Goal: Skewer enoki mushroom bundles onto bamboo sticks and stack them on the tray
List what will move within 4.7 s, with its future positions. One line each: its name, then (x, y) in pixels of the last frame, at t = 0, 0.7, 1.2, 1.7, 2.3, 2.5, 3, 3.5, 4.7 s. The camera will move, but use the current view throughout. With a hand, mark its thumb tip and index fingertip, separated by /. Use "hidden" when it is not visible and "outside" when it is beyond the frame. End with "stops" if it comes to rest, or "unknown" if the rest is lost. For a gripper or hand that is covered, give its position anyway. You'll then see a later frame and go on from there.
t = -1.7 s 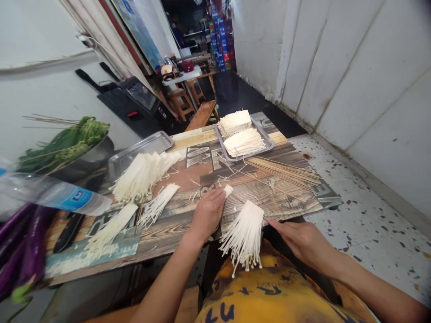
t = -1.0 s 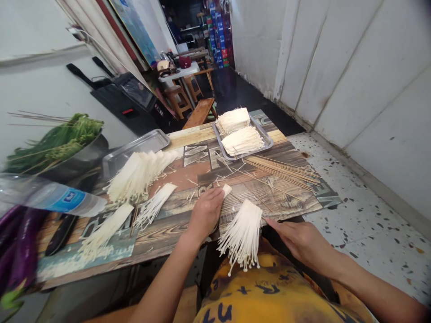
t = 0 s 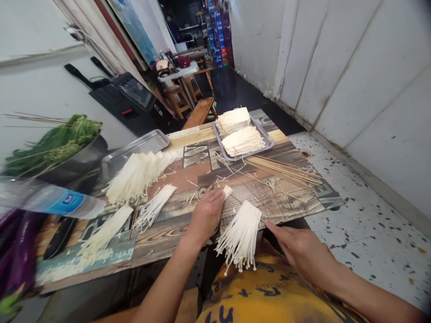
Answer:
enoki mushroom bundle: (242, 232) (244, 233) (244, 233) (243, 231) (237, 226) (232, 221) (230, 215) (228, 212) (245, 162)
enoki mushroom bundle: (226, 193) (226, 193) (226, 193) (225, 193) (226, 192) (225, 192) (219, 202) (215, 209) (225, 158)
bamboo skewer: (261, 220) (263, 219) (263, 219) (261, 217) (255, 212) (250, 208) (244, 204) (244, 204) (263, 150)
left hand: (224, 200)/(231, 195) (224, 200)/(230, 194) (223, 200)/(230, 194) (223, 200)/(231, 194) (223, 199)/(232, 193) (224, 200)/(231, 195) (222, 210)/(217, 186) (202, 207)/(201, 187) (199, 174)/(184, 142)
right hand: (281, 237)/(265, 223) (284, 236)/(267, 222) (285, 233)/(266, 220) (282, 232)/(265, 219) (277, 232)/(258, 215) (269, 226)/(252, 210) (259, 217)/(248, 205) (261, 216)/(251, 210) (282, 156)/(275, 160)

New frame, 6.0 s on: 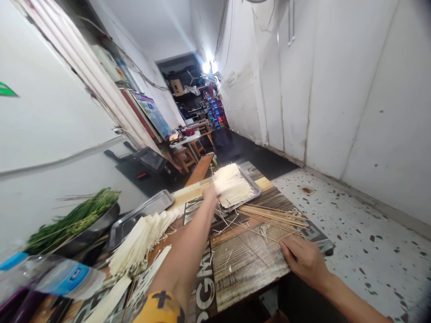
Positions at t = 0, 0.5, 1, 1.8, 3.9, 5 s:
enoki mushroom bundle: (152, 274) (152, 274) (157, 268) (163, 259) (172, 261) (172, 261)
enoki mushroom bundle: (110, 302) (110, 302) (110, 302) (110, 302) (108, 302) (205, 257)
left hand: (214, 177)/(214, 179) (225, 180)/(221, 178) (202, 195)/(201, 198) (169, 259)/(171, 248) (109, 314)/(115, 280) (208, 265)/(211, 249)
right hand: (283, 244)/(280, 248) (281, 245)/(281, 252) (277, 244)/(273, 245) (280, 236)/(281, 240) unknown

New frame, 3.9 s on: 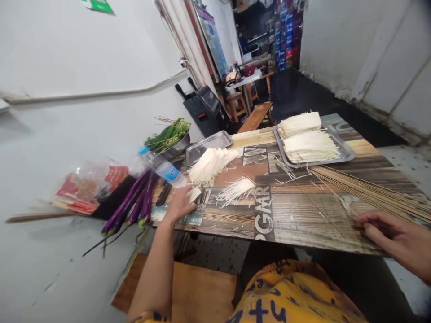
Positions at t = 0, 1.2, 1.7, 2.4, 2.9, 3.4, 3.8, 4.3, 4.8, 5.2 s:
enoki mushroom bundle: (191, 196) (266, 198) stops
bamboo skewer: hidden (300, 223) (294, 223) (294, 223) (294, 222) (293, 221) (292, 220) (290, 218) (287, 216) (283, 212)
left hand: (192, 202)/(194, 185) (267, 206)/(271, 195) stops

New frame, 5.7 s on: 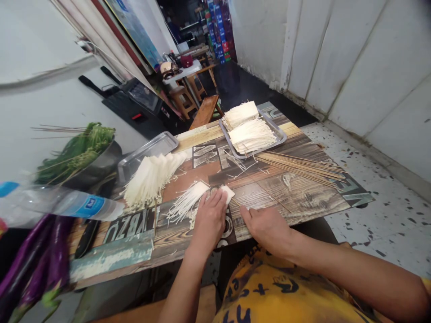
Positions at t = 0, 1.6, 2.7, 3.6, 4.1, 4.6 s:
enoki mushroom bundle: (188, 199) (188, 199) (198, 191) (217, 188) (227, 189) (227, 188)
enoki mushroom bundle: (224, 196) (207, 198) (222, 214) (232, 215) (238, 219) (237, 219)
bamboo skewer: (238, 204) (227, 218) (248, 213) (253, 216) (260, 216) (259, 215)
left hand: (225, 205)/(229, 194) (219, 212)/(217, 190) (200, 195)/(198, 183) (218, 194)/(220, 195) (228, 196)/(229, 184) (227, 194)/(230, 185)
right hand: (254, 217)/(245, 213) (246, 247)/(225, 230) (273, 229)/(255, 216) (279, 238)/(262, 222) (288, 243)/(269, 224) (285, 239)/(269, 223)

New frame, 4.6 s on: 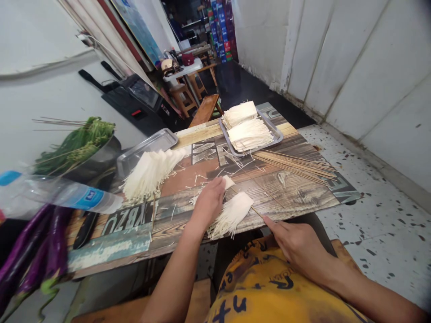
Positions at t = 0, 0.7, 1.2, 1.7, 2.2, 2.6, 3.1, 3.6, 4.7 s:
enoki mushroom bundle: (233, 213) (233, 213) (232, 213) (231, 211) (231, 208) (231, 206) (230, 204) (230, 201) (229, 196)
bamboo skewer: (255, 210) (255, 210) (254, 209) (252, 209) (249, 208) (247, 206) (246, 205) (245, 203) (240, 197)
right hand: (278, 232)/(263, 217) (278, 231)/(264, 217) (276, 231)/(262, 217) (275, 233)/(260, 217) (272, 231)/(257, 214) (269, 229)/(254, 213) (267, 228)/(252, 213) (264, 225)/(251, 211) (254, 216)/(244, 203)

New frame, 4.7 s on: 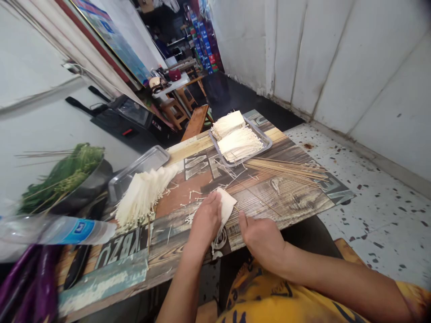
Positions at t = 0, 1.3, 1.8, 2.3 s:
enoki mushroom bundle: (220, 195) (209, 127) (211, 208) (228, 235)
enoki mushroom bundle: (226, 210) (222, 130) (233, 211) (252, 231)
bamboo skewer: (236, 210) (241, 132) (253, 192) (257, 197)
left hand: (220, 203)/(223, 195) (200, 224)/(193, 208) (213, 216)/(187, 178) (238, 208)/(239, 211)
right hand: (252, 228)/(241, 215) (259, 146)/(254, 141) (285, 193)/(268, 197) (321, 157)/(296, 154)

